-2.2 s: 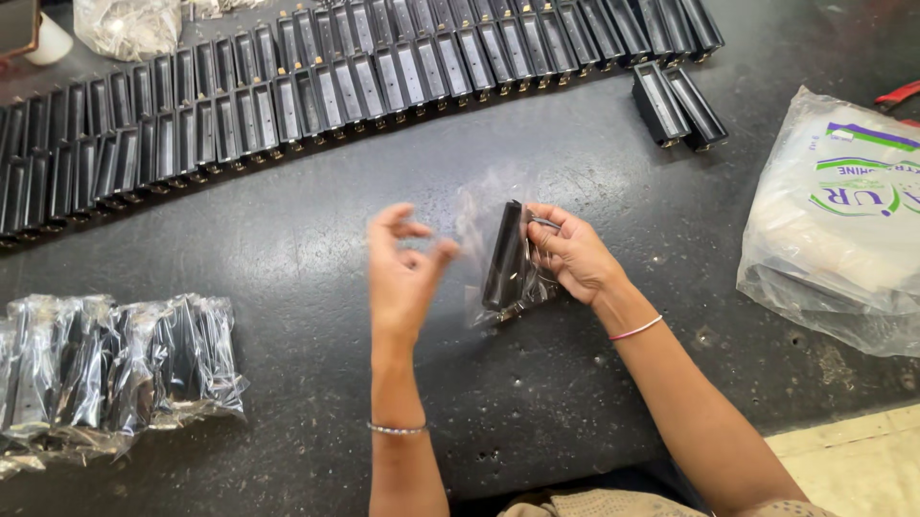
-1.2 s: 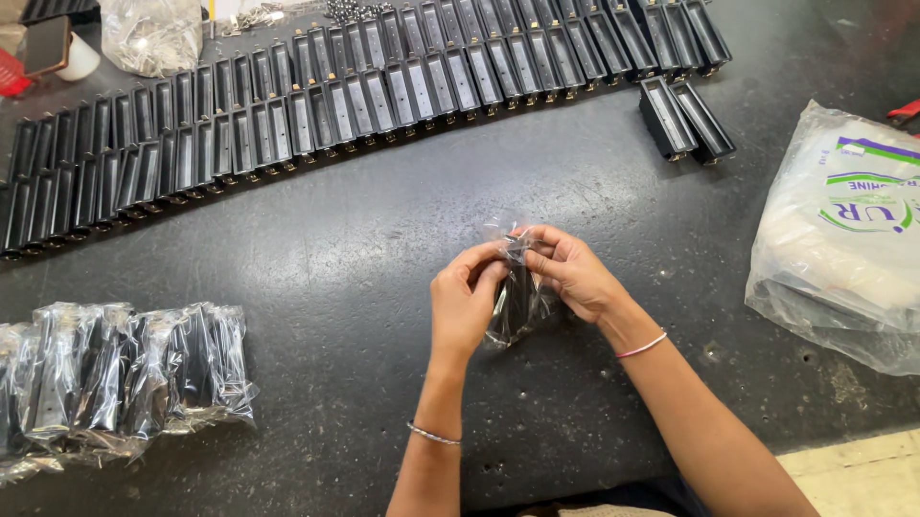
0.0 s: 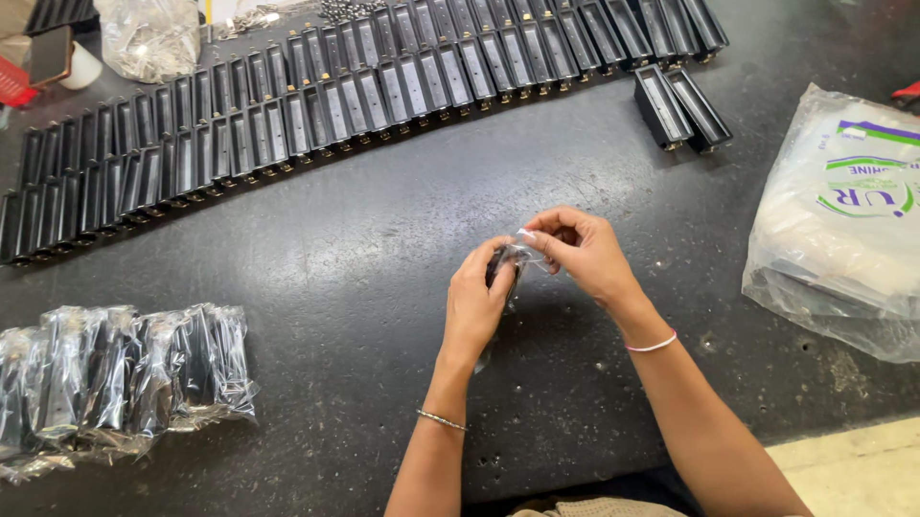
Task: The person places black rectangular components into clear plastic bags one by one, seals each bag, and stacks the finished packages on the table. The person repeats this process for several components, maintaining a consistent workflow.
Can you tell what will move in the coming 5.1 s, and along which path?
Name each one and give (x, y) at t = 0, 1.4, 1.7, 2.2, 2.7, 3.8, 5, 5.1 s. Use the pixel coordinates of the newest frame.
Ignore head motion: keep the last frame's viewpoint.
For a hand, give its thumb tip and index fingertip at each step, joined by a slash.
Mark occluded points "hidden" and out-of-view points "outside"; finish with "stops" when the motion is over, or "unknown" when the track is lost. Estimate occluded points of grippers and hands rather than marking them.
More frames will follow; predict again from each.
black component in clear plastic bag: (502, 287) (527, 259) (527, 279) (510, 273) (498, 260) (482, 233) (473, 221) (472, 219)
left hand: (511, 261)/(506, 239) (525, 258)/(517, 246) (528, 275)/(526, 264) (510, 267)/(510, 257) (498, 250)/(497, 242) (484, 227)/(480, 216) (474, 216)/(470, 205) (473, 217)/(467, 206)
right hand: (530, 240)/(528, 226) (535, 248)/(527, 240) (533, 264)/(530, 258) (514, 253)/(512, 253) (509, 248)/(500, 239) (486, 221)/(482, 215) (485, 211)/(473, 205) (485, 213)/(472, 206)

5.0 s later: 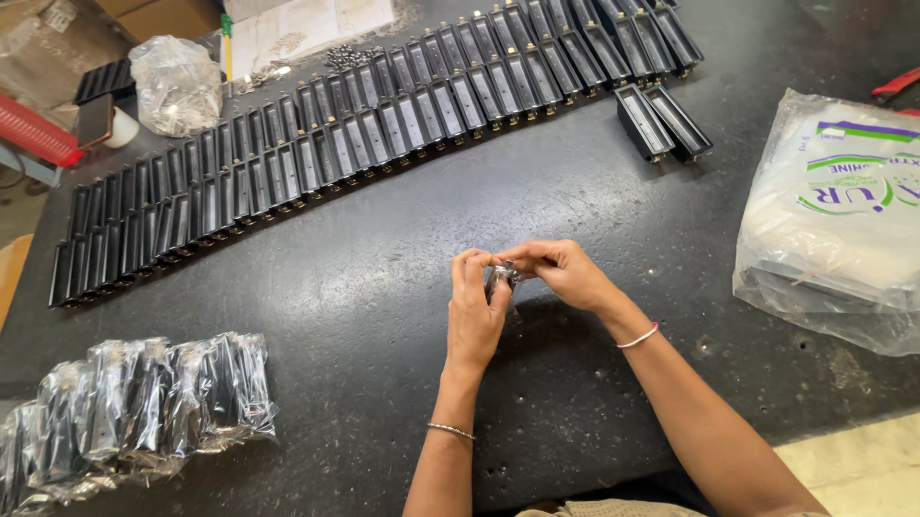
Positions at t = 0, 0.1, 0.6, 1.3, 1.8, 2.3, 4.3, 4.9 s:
black component in clear plastic bag: (500, 284) (499, 280) (514, 335) (347, 441) (315, 455) (344, 429) stops
black rectangular component: (644, 122) (644, 122) hidden hidden hidden hidden (551, 326) (554, 345)
black rectangular component: (677, 121) (677, 121) hidden hidden hidden hidden (568, 318) (591, 321)
left hand: (502, 275)/(494, 258) (499, 277)/(489, 259) (518, 336)/(496, 321) (366, 427)/(344, 403) (352, 440)/(334, 414) (389, 481)/(366, 471) (524, 332)/(515, 309) (571, 372)/(567, 360)
right hand: (520, 264)/(498, 255) (519, 269)/(497, 258) (539, 338)/(524, 304) (543, 339)/(534, 333) (535, 346)/(527, 344) (510, 380)/(507, 369) (553, 344)/(564, 335) (607, 330)/(607, 324)

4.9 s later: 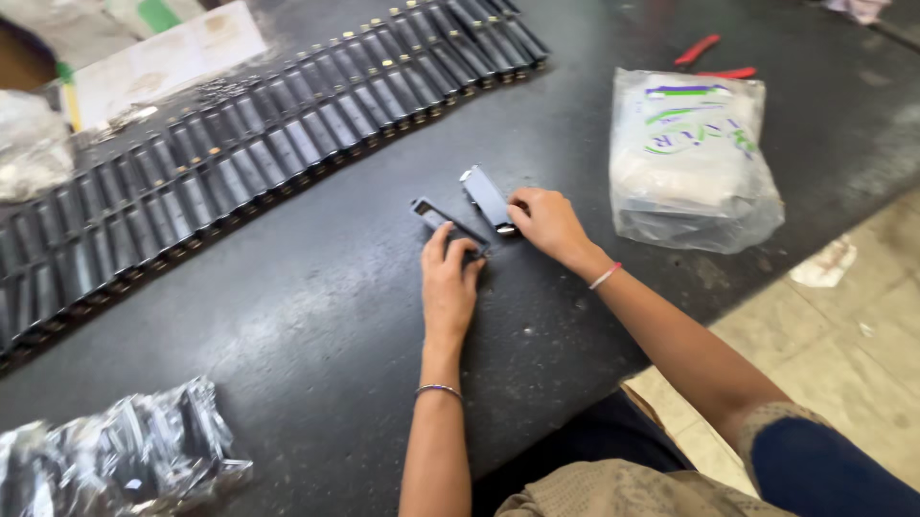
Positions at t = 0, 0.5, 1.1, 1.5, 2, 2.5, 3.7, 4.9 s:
black rectangular component: (448, 230) (431, 235) (428, 237) (420, 235) stops
black rectangular component: (489, 201) (473, 212) (448, 224) stops
clear plastic bag: hidden hidden hidden hidden hidden hidden (648, 274) (364, 350)
left hand: (478, 261)/(469, 247) (446, 271)/(443, 260) (445, 278)/(445, 254) (431, 271)/(428, 249) (424, 275)/(423, 257) (555, 283)/(572, 264) (629, 273)/(634, 255) (306, 273)/(314, 275)
right hand: (509, 208)/(509, 204) (494, 218)/(500, 213) (528, 260)/(529, 258) (656, 180)/(670, 172) (664, 178)/(666, 178) (661, 179)/(673, 179) (674, 281)/(664, 280) (354, 274)/(360, 275)

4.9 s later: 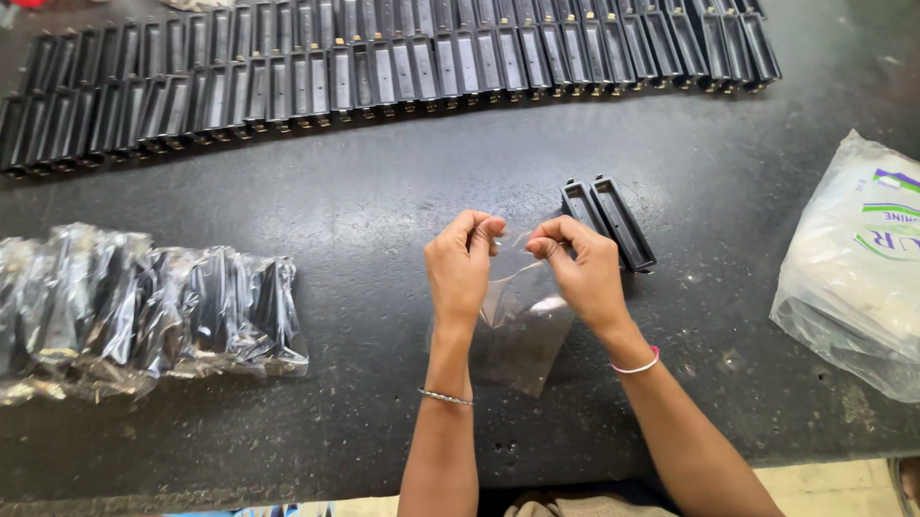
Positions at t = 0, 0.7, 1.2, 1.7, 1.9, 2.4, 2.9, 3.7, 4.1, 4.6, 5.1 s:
black rectangular component: (585, 218) (585, 218) (585, 218) (585, 218) (585, 218) (585, 218) (585, 218) (585, 218) (585, 218) (565, 248) (569, 247)
clear plastic bag: (513, 319) (541, 325) (536, 338) (553, 304) (522, 296) (451, 299) (448, 269) (499, 242) (464, 249) (446, 249) (458, 238)
left hand: (491, 221)/(495, 225) (522, 228)/(527, 245) (496, 216)/(496, 251) (473, 210)/(496, 217) (469, 220)/(470, 206) (521, 239)/(490, 215) (514, 231)/(480, 242) (476, 246)/(488, 242) (497, 240)/(509, 224) (494, 244)/(503, 211) (502, 243)/(512, 208)
right hand: (535, 242)/(537, 245) (567, 235)/(557, 240) (588, 244)/(566, 261) (615, 222)/(614, 255) (617, 218)/(607, 241) (522, 276)/(516, 253) (522, 278)/(528, 272) (514, 309)/(514, 281) (599, 243)/(620, 218) (582, 266)/(583, 254) (587, 250)/(580, 246)

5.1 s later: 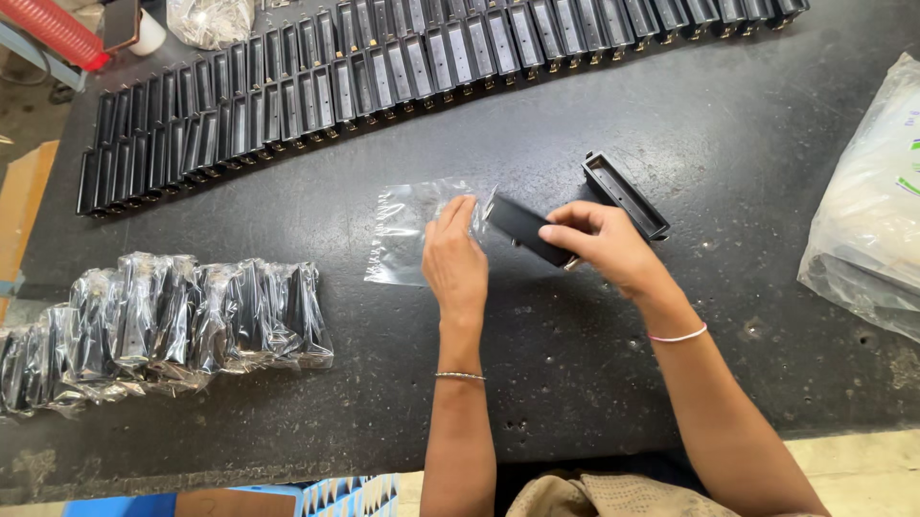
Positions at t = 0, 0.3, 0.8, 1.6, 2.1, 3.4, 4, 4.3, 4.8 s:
black rectangular component: (532, 231) (530, 242) (522, 230) (504, 216) (497, 222) (503, 248) (511, 261) (510, 260) (509, 250)
clear plastic bag: (417, 233) (432, 228) (478, 217) (455, 224) (478, 226) (524, 239) (513, 251) stops
left hand: (465, 232)/(469, 196) (479, 236)/(492, 198) (502, 247)/(520, 202) (513, 247)/(527, 197) (525, 247)/(543, 189) (468, 225)/(487, 194) (477, 225)/(453, 227) (509, 212)/(457, 199) (485, 187)/(482, 195)
right hand: (546, 232)/(543, 229) (544, 233)/(540, 239) (538, 243)/(518, 231) (542, 227)/(519, 221) (528, 246)/(522, 222) (569, 203)/(552, 209) (589, 184)/(581, 181) (560, 212)/(565, 197) (515, 188)/(520, 189)

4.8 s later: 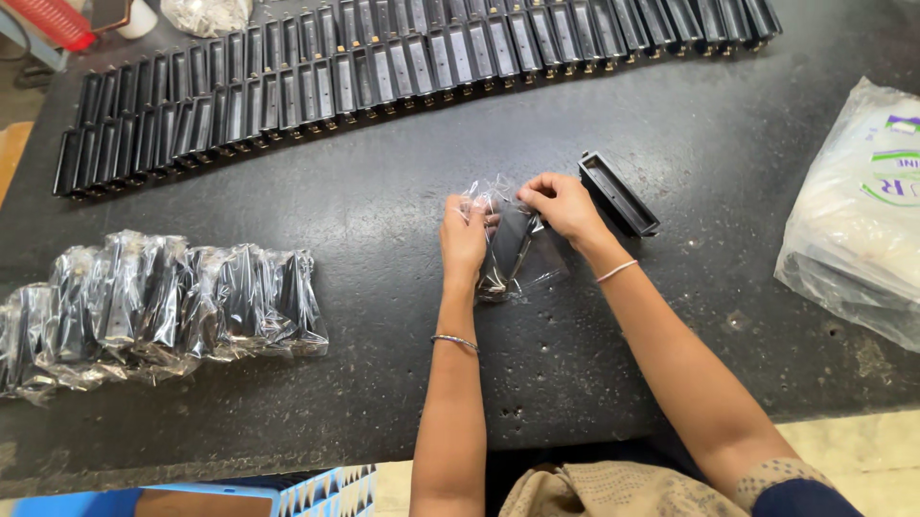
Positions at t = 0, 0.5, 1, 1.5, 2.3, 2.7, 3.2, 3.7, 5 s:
black rectangular component: (505, 247) (495, 229) (484, 227) (499, 233) (507, 218) (511, 215) (497, 232) (485, 236) (504, 245)
clear plastic bag: (507, 241) (490, 222) (476, 220) (475, 225) (486, 206) (496, 206) (491, 226) (482, 229) (506, 237)
left hand: (484, 183)/(480, 191) (458, 176)/(460, 185) (458, 188)/(448, 194) (363, 195)/(362, 200) (392, 192)/(380, 174) (494, 213)/(480, 203) (470, 198)/(467, 188) (474, 191)/(462, 184) (512, 209)/(503, 185)
right hand: (512, 186)/(515, 189) (505, 206)/(521, 183) (496, 219)/(489, 210) (494, 227)/(490, 209) (510, 212)/(503, 203) (510, 211)/(510, 195) (495, 229)/(493, 206) (492, 229)/(480, 212) (565, 176)/(555, 167)

